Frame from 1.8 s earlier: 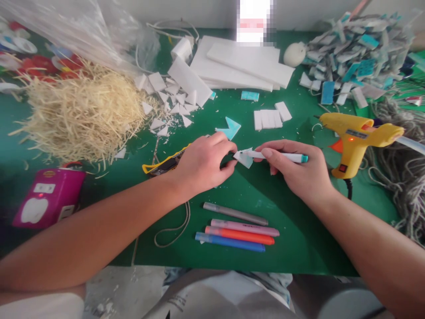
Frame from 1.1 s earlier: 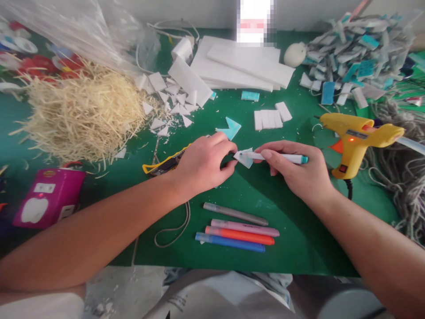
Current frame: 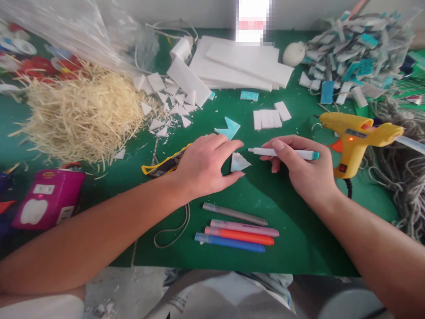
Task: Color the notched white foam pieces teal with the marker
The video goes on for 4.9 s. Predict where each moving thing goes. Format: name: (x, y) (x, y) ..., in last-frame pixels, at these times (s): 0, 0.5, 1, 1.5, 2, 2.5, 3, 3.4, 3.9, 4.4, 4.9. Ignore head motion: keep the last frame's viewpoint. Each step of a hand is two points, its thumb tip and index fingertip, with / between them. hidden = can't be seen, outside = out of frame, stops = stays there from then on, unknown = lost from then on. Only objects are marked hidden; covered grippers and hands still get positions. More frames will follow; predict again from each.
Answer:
left hand: (239, 167)/(240, 147) (239, 167)/(242, 141) (231, 164)/(240, 139) stops

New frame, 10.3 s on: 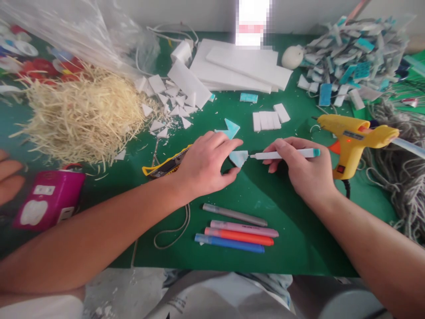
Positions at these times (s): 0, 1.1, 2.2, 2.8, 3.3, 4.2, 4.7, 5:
right hand: (267, 139)/(266, 155) (269, 139)/(267, 153) (267, 138)/(266, 153) (265, 140)/(265, 155) (260, 146)/(261, 157) stops

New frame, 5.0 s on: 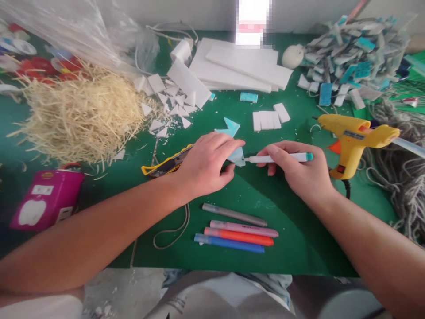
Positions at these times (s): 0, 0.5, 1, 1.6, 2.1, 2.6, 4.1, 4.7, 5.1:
right hand: (260, 146)/(260, 159) (261, 147)/(259, 159) (259, 144)/(259, 157) (259, 143)/(260, 157) (261, 143)/(261, 159) (264, 142)/(263, 158) (260, 144)/(260, 154) stops

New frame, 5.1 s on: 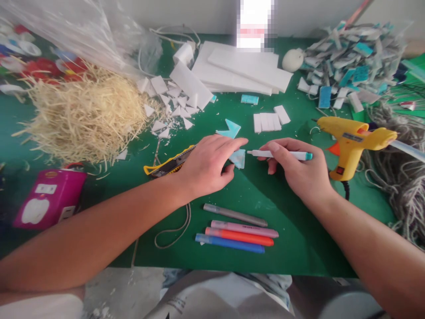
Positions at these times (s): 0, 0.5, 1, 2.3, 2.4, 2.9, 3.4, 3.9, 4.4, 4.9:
left hand: (227, 160)/(245, 144) (238, 165)/(239, 139) (231, 159)/(239, 139) (227, 159)/(240, 141) (227, 158)/(240, 141) (238, 166)/(241, 141) (232, 162)/(242, 143) stops

